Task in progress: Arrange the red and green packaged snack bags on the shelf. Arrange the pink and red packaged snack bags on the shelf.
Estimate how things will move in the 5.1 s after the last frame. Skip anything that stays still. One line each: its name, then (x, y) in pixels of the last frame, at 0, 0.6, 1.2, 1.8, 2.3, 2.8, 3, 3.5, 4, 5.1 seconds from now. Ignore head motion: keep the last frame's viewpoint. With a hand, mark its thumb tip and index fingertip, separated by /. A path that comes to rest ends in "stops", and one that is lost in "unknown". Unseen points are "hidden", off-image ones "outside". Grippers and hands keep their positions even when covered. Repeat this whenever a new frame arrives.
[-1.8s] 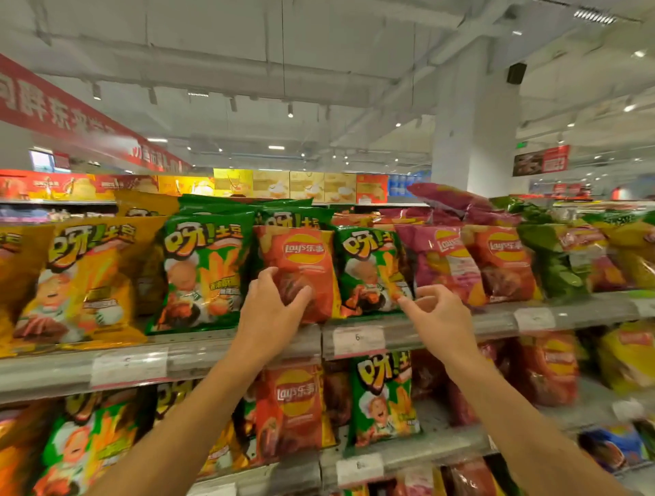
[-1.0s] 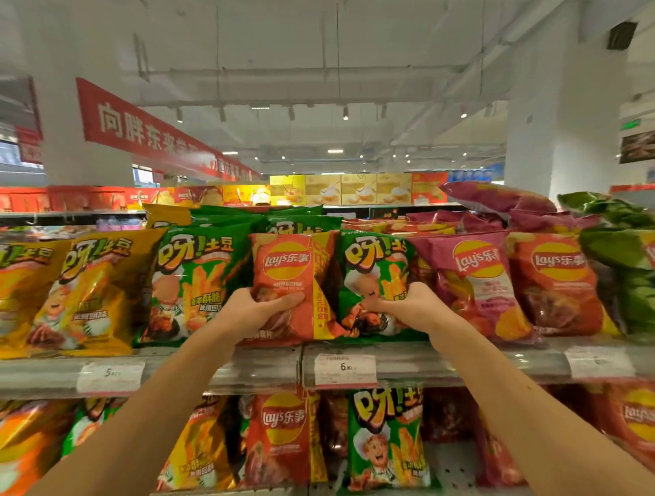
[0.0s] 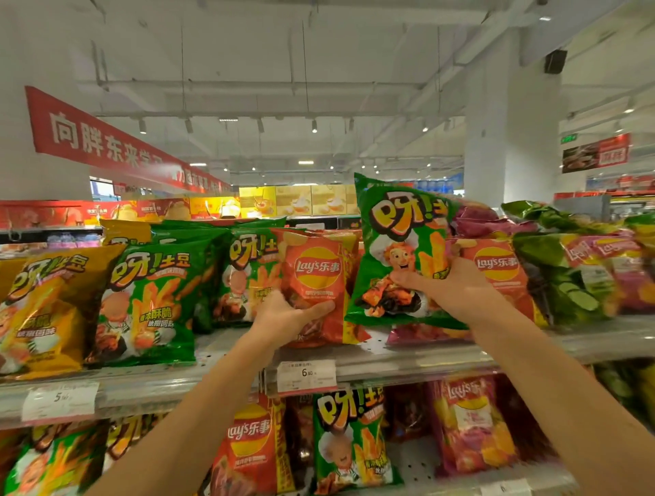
red Lay's chip bag: (317, 286) (337, 291) stops
green potato stick bag with chef: (404, 253) (391, 262) (249, 291) (247, 297) stops
pink Lay's chip bag: (427, 287) (427, 287) (427, 287) (427, 287) (427, 287) (427, 287) (427, 287) (428, 288) (428, 282) (451, 278)
red Lay's chip bag: (499, 274) (499, 274) (499, 274) (499, 274) (499, 274) (499, 274) (499, 274) (495, 283) (495, 280) (549, 257)
left hand: (336, 299)/(305, 287) (336, 312)/(318, 322) (180, 373)/(174, 370) (206, 371)/(194, 354) (421, 354)/(419, 353) (528, 336)/(526, 333) (481, 310)/(461, 300) (469, 291)/(396, 296) (460, 292)/(400, 296) (471, 290)/(432, 284)
right hand: (392, 273)/(403, 271) (374, 286)/(398, 273) (220, 316)/(263, 306) (226, 327)/(281, 295) (478, 354)/(486, 356) (591, 338)/(591, 337) (553, 304)/(554, 296) (489, 290)/(494, 295) (499, 298)/(489, 288) (566, 278)/(535, 260)

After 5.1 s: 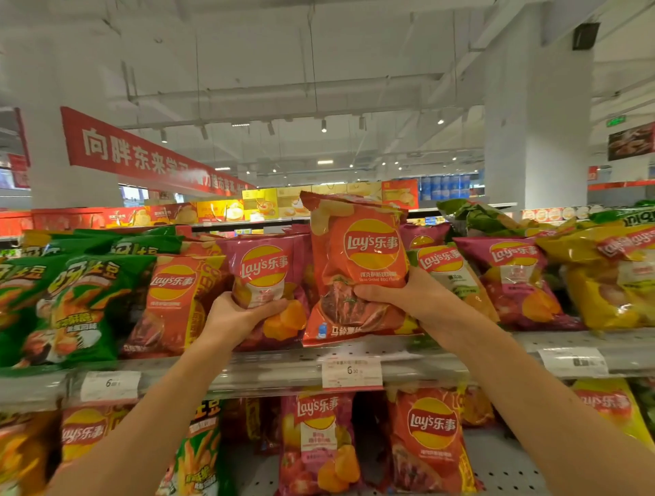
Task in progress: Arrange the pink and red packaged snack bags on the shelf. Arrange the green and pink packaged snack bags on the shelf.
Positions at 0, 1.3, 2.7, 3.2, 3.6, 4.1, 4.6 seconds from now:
pink Lay's chip bag: (266, 289) (344, 288) stops
red Lay's chip bag: (362, 268) (299, 265) (238, 303) stops
green Lay's cucumber chip bag: (452, 276) (452, 276) (452, 276) (437, 290) (442, 292) (424, 270) (446, 274)
pink Lay's chip bag: (517, 281) (517, 281) (517, 281) (519, 280) (505, 281) (501, 281) (591, 256)
left hand: (287, 302)/(266, 295) (210, 349)/(206, 358) (385, 327)/(382, 326) (473, 287)/(392, 293) (486, 291)/(417, 309) (455, 276)/(429, 273) (473, 280)/(445, 275)
right hand: (354, 292)/(362, 271) (274, 288)/(314, 266) (432, 310)/(438, 308) (521, 287)/(539, 280) (496, 286)/(512, 287) (493, 297)/(493, 286) (576, 275)/(589, 262)

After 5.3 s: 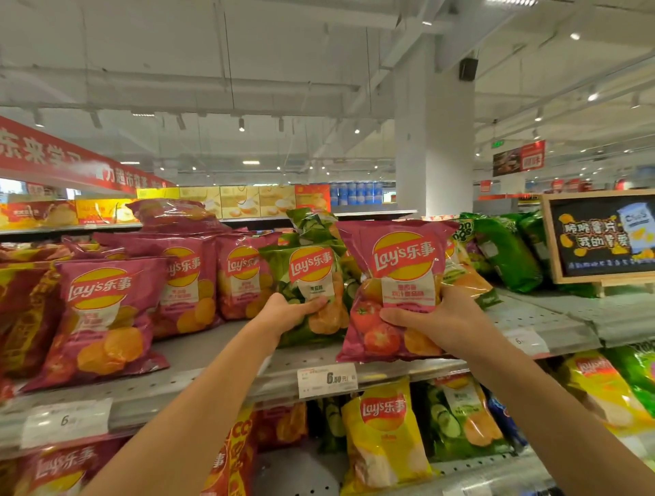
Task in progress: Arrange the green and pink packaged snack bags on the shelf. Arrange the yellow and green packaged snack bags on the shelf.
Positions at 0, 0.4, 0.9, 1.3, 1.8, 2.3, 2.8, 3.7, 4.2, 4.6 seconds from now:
pink Lay's chip bag: (397, 288) (338, 283) (213, 302) (208, 308) stops
yellow Lay's chip bag: (403, 283) (403, 283) (403, 283) (403, 283) (403, 283) (403, 283) (403, 292) (439, 270) (446, 274) (459, 272)
green Lay's cucumber chip bag: (466, 274) (466, 274) (466, 274) (466, 274) (466, 274) (466, 274) (449, 278) (566, 254) (536, 256) (420, 273)
left hand: (329, 299)/(310, 301) (263, 304)/(255, 319) (158, 386)/(139, 372) (161, 391)/(137, 376) (209, 369)/(183, 374) (426, 294)/(380, 278) (431, 290)/(376, 302) (462, 283)/(427, 275) (442, 281)/(432, 286) (400, 341)/(389, 348)
right hand: (379, 313)/(393, 294) (315, 306)/(333, 287) (188, 324)/(213, 314) (173, 331)/(211, 320) (263, 316)/(283, 304) (476, 284)/(484, 285) (443, 282)/(457, 266) (556, 275)/(548, 268) (522, 276)/(518, 268) (410, 291)/(413, 282)

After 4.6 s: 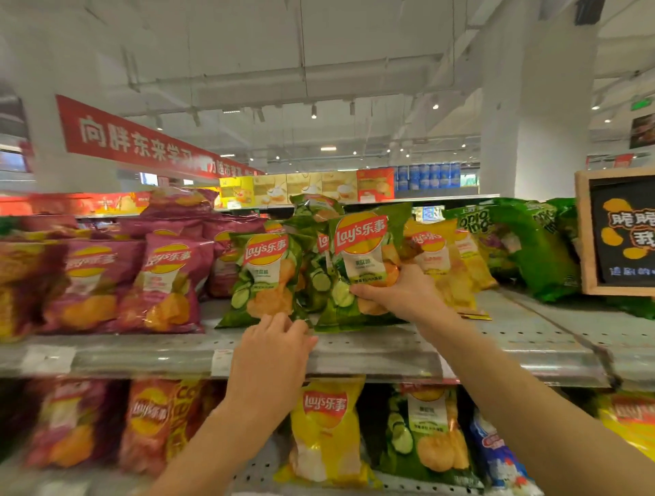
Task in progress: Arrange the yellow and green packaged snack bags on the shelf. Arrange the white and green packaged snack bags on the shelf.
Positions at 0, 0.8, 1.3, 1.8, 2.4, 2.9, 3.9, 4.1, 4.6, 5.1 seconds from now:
green Lay's cucumber chip bag: (364, 266) (339, 279) hidden hidden hidden hidden hidden hidden hidden hidden
left hand: (314, 336)/(305, 342) (366, 355)/(359, 341) outside outside outside outside outside outside outside outside
right hand: (348, 285)/(370, 275) (366, 301)/(392, 297) outside unknown

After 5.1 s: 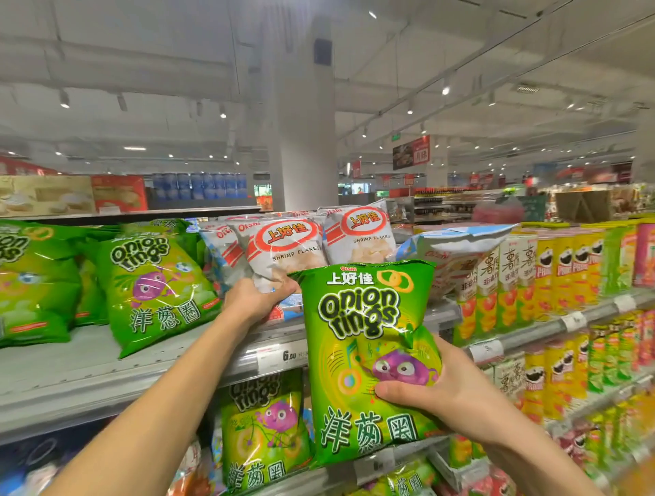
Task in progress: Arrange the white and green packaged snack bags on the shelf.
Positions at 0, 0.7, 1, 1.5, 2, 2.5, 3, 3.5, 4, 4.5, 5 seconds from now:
green onion rings bag: (370, 358) (165, 257) (151, 282) (142, 290) stops
white shrimp flakes bag: (158, 456) (158, 456) (158, 456) (158, 456) (158, 456) (158, 456) (161, 458) (157, 456) (223, 429) (258, 424) (266, 423)
green onion rings bag: (263, 430) (263, 430) (263, 430) (263, 430) (263, 430) (263, 430) (264, 428) (278, 418) (365, 422) (361, 437) (269, 475)
left hand: (291, 284)/(270, 296) (63, 400)/(27, 396) (60, 390)/(31, 385) (66, 388)/(41, 378) outside outside (161, 471)/(141, 465) (162, 463)/(150, 452) (234, 432)/(204, 434) (272, 442)/(259, 430) (179, 489)/(172, 488)
right hand: (379, 400)/(386, 351) (151, 290)/(177, 267) (126, 315)/(161, 291) (142, 315)/(196, 291) (274, 444)/(277, 440) (279, 466)/(306, 433) (257, 449)/(272, 422) (269, 433)/(291, 407) (355, 457)/(368, 436) (354, 486)/(366, 455) outside/(279, 490)

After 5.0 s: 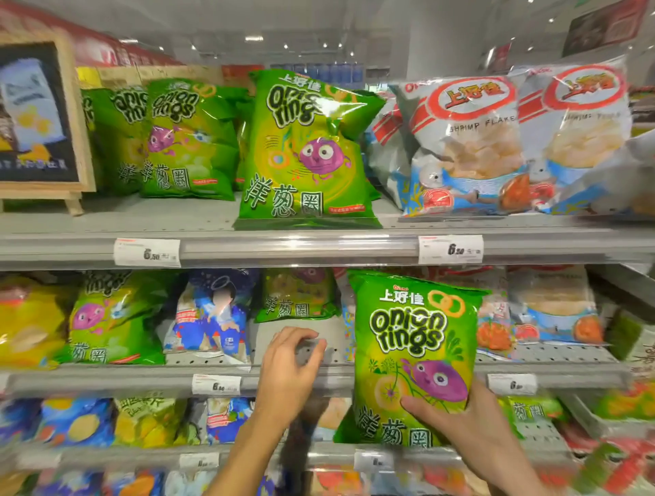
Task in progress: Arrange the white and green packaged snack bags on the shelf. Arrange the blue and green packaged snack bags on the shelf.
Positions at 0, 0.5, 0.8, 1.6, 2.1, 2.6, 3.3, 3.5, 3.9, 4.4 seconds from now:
green onion rings bag: (411, 358) (275, 326) (297, 314) (286, 314) stops
green onion rings bag: (111, 318) (111, 318) (111, 318) (111, 318) (111, 318) (120, 319) (86, 319) (87, 319) (124, 307) (185, 307)
blue Lonely God snack bag: (212, 317) (212, 317) (212, 317) (212, 317) (212, 317) (206, 311) (181, 309) (187, 317) (215, 330) (225, 355)
left hand: (324, 343)/(318, 340) (187, 375)/(187, 371) (187, 374)/(187, 371) (191, 368)/(186, 368) (104, 360)/(109, 351) (99, 328)/(98, 307) (71, 329)/(88, 312) (76, 330)/(94, 312) (132, 315)/(133, 305) (202, 319)/(204, 304)
right hand: (402, 409)/(419, 374) (271, 361)/(287, 340) (292, 327)/(324, 306) (275, 331)/(309, 320) (250, 335)/(272, 318) (183, 309)/(233, 308) (163, 307)/(201, 306) (170, 322)/(197, 317) (202, 356)/(208, 352) (198, 396)/(215, 381)

